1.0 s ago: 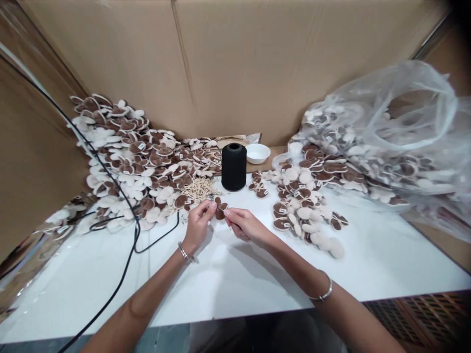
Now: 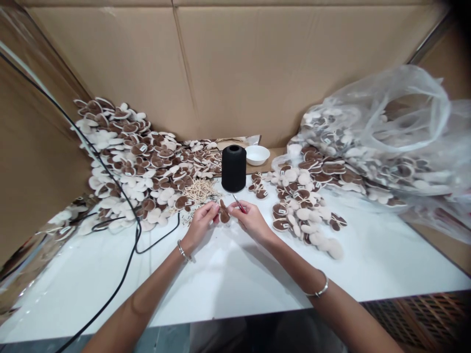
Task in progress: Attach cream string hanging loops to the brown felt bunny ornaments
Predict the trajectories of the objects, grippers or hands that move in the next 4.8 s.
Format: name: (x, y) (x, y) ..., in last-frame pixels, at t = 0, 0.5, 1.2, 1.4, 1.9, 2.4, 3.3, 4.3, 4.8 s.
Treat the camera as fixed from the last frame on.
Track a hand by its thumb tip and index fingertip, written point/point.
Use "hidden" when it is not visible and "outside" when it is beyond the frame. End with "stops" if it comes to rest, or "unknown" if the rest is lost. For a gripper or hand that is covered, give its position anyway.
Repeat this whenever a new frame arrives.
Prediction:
brown and cream felt bunny ornament: (224, 212) (223, 211) (228, 211) (228, 213) (227, 213) (228, 205) (227, 209) (228, 215) (230, 222)
red thread snips: (239, 205) (233, 216) (239, 206) (240, 205) (240, 202) (245, 197) (237, 210) (238, 203) (238, 203)
left hand: (219, 204)/(216, 219) (219, 204)/(219, 218) (224, 211)/(224, 205) (223, 212)/(225, 206) (218, 212)/(223, 212) (213, 206)/(216, 204) (219, 207)/(218, 219) (222, 210)/(222, 221) (225, 213)/(228, 220)
right hand: (229, 207)/(230, 211) (226, 218)/(224, 213) (232, 205)/(235, 217) (233, 204)/(234, 215) (233, 204)/(233, 211) (237, 200)/(238, 206) (239, 213)/(237, 209) (228, 207)/(229, 214) (228, 206)/(227, 218)

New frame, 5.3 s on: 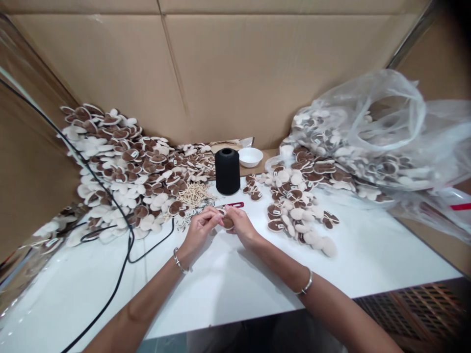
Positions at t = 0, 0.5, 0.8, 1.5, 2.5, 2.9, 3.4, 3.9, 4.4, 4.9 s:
brown and cream felt bunny ornament: (227, 222) (223, 230) (226, 226) hidden (233, 212) (222, 223) stops
left hand: (221, 215)/(222, 225) (222, 218)/(224, 226) (222, 217)/(224, 228) (209, 209)/(208, 221) (213, 211)/(214, 210) (220, 215)/(219, 224) (216, 212)/(215, 220) stops

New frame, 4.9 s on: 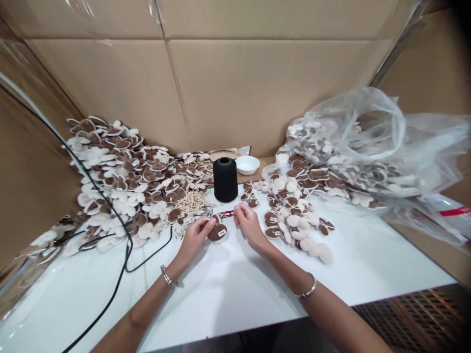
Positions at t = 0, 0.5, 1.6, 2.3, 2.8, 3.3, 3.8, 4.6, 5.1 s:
brown and cream felt bunny ornament: (217, 230) (216, 230) (216, 222) (220, 223) (220, 224) (221, 221) (219, 221) stops
red thread snips: (229, 214) (229, 213) (232, 223) (256, 207) stops
left hand: (215, 220)/(213, 230) (213, 219)/(213, 228) (210, 217)/(211, 226) (213, 222)/(210, 215) (216, 226)/(220, 224) (214, 225)/(220, 222) (213, 224)/(215, 224) (214, 222)/(214, 224) (216, 224)/(215, 227)
right hand: (235, 206)/(237, 219) (232, 215)/(228, 204) (221, 220)/(221, 226) (240, 208)/(236, 211) (226, 224)/(221, 224) (229, 224)/(219, 224) (232, 222)/(221, 222) (221, 225)/(220, 224) (219, 225)/(221, 226)

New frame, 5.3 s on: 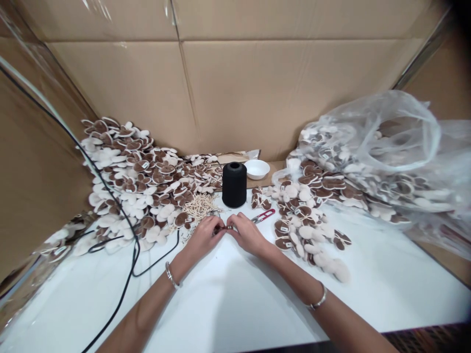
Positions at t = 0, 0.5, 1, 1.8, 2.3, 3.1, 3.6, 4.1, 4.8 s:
brown and cream felt bunny ornament: (224, 228) (224, 227) (225, 228) (226, 238) (228, 241) (230, 239) (237, 222) (226, 209) (226, 209)
left hand: (225, 230)/(224, 231) (223, 231)/(226, 221) (224, 232)/(225, 223) (227, 233)/(229, 225) (249, 181)/(247, 164) (237, 207)/(235, 210) (233, 233)/(231, 237) (225, 241)/(223, 244) (221, 239)/(220, 242)
right hand: (228, 229)/(228, 228) (226, 234)/(224, 227) (225, 233)/(227, 231) (229, 241)/(228, 240) (230, 244)/(230, 242) (233, 242)/(233, 240) (240, 225)/(241, 224) (230, 212)/(229, 212) (230, 211)/(229, 211)

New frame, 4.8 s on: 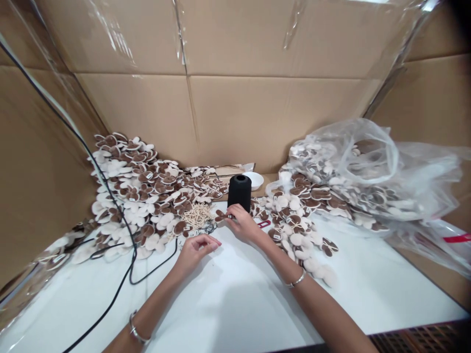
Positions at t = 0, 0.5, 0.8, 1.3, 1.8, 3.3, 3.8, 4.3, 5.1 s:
brown and cream felt bunny ornament: (223, 217) (224, 214) (223, 215) (225, 222) (228, 220) (220, 222) (216, 221) (213, 220) (215, 216)
left hand: (218, 245)/(217, 248) (218, 237)/(215, 240) (221, 215)/(216, 216) (229, 202)/(225, 205) (230, 212)/(227, 217) (223, 205)/(218, 206) (217, 237)/(217, 241) (216, 215)/(214, 214) (215, 220)/(213, 221)
right hand: (226, 219)/(226, 219) (226, 217)/(228, 216) (226, 218)/(228, 216) (228, 223)/(224, 223) (229, 221)/(225, 222) (223, 224)/(221, 224) (219, 221)/(218, 220) (217, 223)/(216, 221) (218, 218)/(218, 216)

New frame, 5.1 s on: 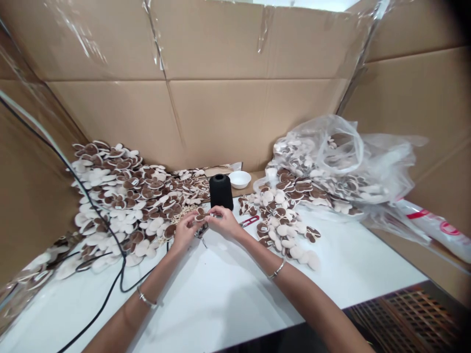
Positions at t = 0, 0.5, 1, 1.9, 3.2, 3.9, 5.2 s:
brown and cream felt bunny ornament: (204, 216) (207, 224) (210, 222) (211, 222) (202, 219) (202, 221) (199, 231)
left hand: (204, 220)/(203, 221) (207, 217)/(208, 222) (204, 231)/(209, 235) (209, 226)/(207, 226) (206, 225)/(203, 225) (203, 226)/(206, 212) (196, 227)/(200, 226)
right hand: (207, 218)/(207, 216) (211, 224)/(209, 225) (212, 225)/(211, 225) (211, 224)/(210, 223) (206, 221)/(206, 219) (207, 223)/(207, 221) (204, 232)/(202, 229)

